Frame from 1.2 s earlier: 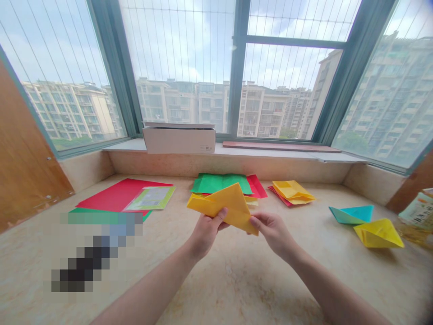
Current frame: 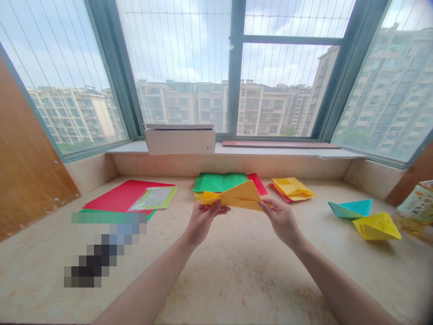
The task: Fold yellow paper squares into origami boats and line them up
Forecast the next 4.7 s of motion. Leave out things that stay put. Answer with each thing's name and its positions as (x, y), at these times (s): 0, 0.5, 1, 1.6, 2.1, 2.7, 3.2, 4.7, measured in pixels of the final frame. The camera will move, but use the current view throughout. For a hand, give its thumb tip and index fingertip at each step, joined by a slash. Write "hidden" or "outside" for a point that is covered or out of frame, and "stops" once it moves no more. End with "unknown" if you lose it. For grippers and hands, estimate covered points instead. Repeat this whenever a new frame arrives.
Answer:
folded yellow origami paper: (239, 196) (241, 216) (241, 215) (243, 214) (240, 218) (246, 199) (245, 196) (247, 191)
left hand: (220, 202)/(223, 200) (226, 209)/(238, 227) (238, 216)/(240, 224) (234, 212)/(234, 219) (233, 215)/(233, 220) (228, 206)/(228, 197) (221, 201)/(221, 187) (223, 207)/(227, 195)
right hand: (260, 203)/(257, 202) (265, 202)/(261, 201) (263, 202)/(262, 187) (270, 197)/(262, 205) (260, 218)/(252, 222) (270, 197)/(263, 199) (271, 198)/(275, 199) (275, 194)/(273, 191)

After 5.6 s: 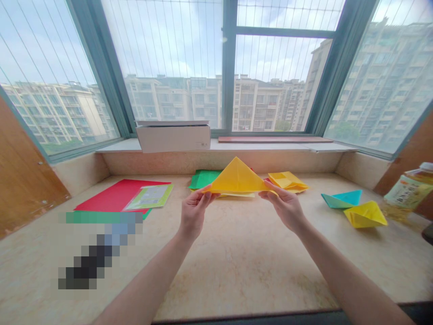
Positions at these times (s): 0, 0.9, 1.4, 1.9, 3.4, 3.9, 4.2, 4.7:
folded yellow origami paper: (237, 179) (240, 187) (243, 196) (245, 205) (240, 210) (238, 226) (238, 225) (244, 228)
left hand: (209, 193)/(211, 186) (211, 191)/(211, 188) (215, 195)/(217, 198) (219, 197)/(219, 189) (217, 195)/(216, 198) (227, 203)/(229, 197) (229, 208)/(242, 203) (241, 220)/(247, 211)
right hand: (269, 194)/(264, 183) (271, 189)/(268, 186) (272, 192)/(267, 188) (267, 195)/(262, 185) (266, 200)/(259, 192) (254, 210)/(252, 209) (247, 214)/(246, 214) (246, 210)/(242, 204)

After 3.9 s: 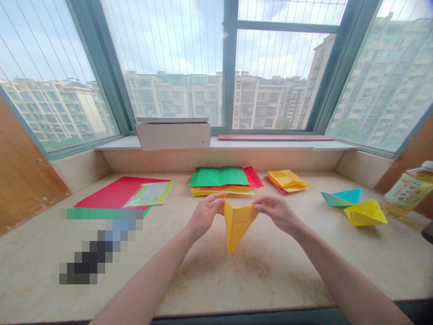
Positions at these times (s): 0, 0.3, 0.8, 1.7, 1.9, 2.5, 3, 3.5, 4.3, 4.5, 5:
folded yellow origami paper: (237, 223) (237, 222) (243, 225) (238, 205) (242, 205) (244, 212) (244, 209) (243, 213) (236, 212) (235, 211) (232, 199)
left hand: (227, 201)/(229, 194) (228, 205)/(242, 201) (241, 218)/(247, 209) (224, 197)/(230, 203) (230, 205)/(234, 214) (242, 216)/(244, 220) (241, 213)/(244, 218) (242, 214)/(245, 221) (227, 201)/(242, 210) (228, 201)/(243, 209) (237, 208)/(238, 207)
right hand: (254, 208)/(251, 206) (246, 211)/(246, 211) (246, 207)/(242, 201) (253, 197)/(248, 211) (256, 196)/(251, 205) (248, 204)/(244, 196) (249, 203)/(249, 186) unknown

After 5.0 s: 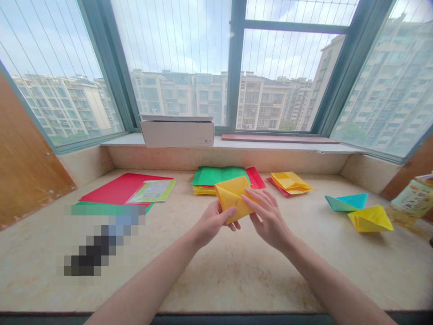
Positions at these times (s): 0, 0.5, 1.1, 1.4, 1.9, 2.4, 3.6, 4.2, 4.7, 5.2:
folded yellow origami paper: (234, 199) (234, 196) (234, 194) (232, 192) (236, 195) (242, 200) (244, 206) (238, 207) (239, 206) (235, 214)
left hand: (239, 208)/(240, 207) (234, 204)/(237, 203) (240, 211)/(243, 205) (237, 208)/(240, 202) (242, 213)/(245, 204) (245, 217)/(247, 216) (241, 213)/(243, 219) (242, 211)/(241, 206) (234, 215)/(241, 200) (231, 211)/(239, 202)
right hand: (252, 210)/(241, 199) (254, 208)/(249, 202) (256, 198)/(252, 189) (262, 199)/(245, 201) (259, 198)/(250, 201) (258, 202)/(254, 225) (250, 213)/(242, 210) (254, 216)/(240, 210) (252, 222)/(240, 211) (248, 229)/(235, 223)

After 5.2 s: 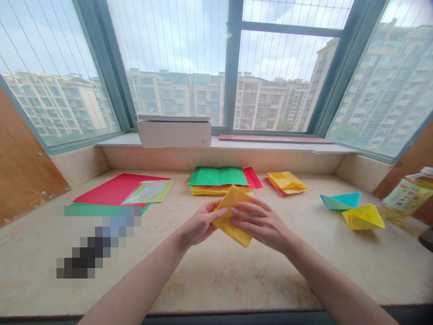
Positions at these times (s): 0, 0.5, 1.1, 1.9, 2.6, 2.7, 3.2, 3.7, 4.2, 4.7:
folded yellow origami paper: (232, 214) (235, 217) (238, 220) (243, 209) (238, 200) (238, 199) (237, 203) (234, 198) (233, 195) (231, 195)
left hand: (228, 211)/(236, 202) (237, 215)/(243, 213) (246, 241)/(246, 221) (238, 213)/(234, 225) (228, 201)/(229, 213) (228, 202)/(229, 212) (231, 206)/(231, 215) (226, 198)/(225, 211) (231, 204)/(227, 194) (234, 209)/(221, 180)
right hand: (244, 228)/(231, 223) (242, 227)/(240, 225) (241, 216)/(245, 221) (244, 209)/(246, 212) (254, 196)/(245, 208) (254, 197)/(246, 208) (252, 202)/(245, 210) (254, 202)/(255, 194) (259, 197)/(257, 195) (263, 199)/(256, 197)

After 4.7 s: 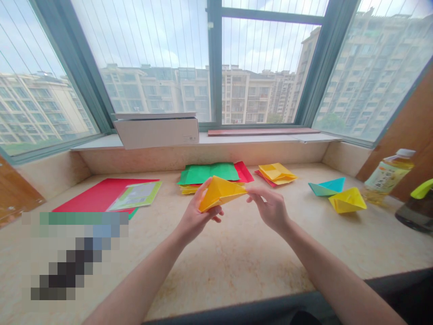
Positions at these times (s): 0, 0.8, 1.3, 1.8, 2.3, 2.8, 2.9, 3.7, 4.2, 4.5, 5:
folded yellow origami paper: (219, 192) (221, 193) (222, 193) (223, 196) (226, 200) (230, 204) (230, 203) (226, 210) (225, 211) (228, 215) (226, 211)
left hand: (223, 207)/(209, 178) (221, 204)/(218, 185) (218, 201)/(222, 188) (221, 201)/(223, 197) (223, 213)/(216, 190) (227, 217)/(217, 189) (223, 210)/(216, 187) (212, 204)/(223, 219) (214, 202)/(226, 213) (217, 206)/(228, 215) (213, 203)/(225, 208)
right hand: (252, 194)/(246, 192) (251, 195)/(245, 195) (243, 197)/(243, 197) (244, 193)/(237, 189) (248, 187)/(236, 194) (249, 190)/(237, 197) (248, 192)/(237, 196) (247, 201)/(240, 193) (248, 204)/(243, 207) (252, 208)/(247, 216) (251, 202)/(239, 203)

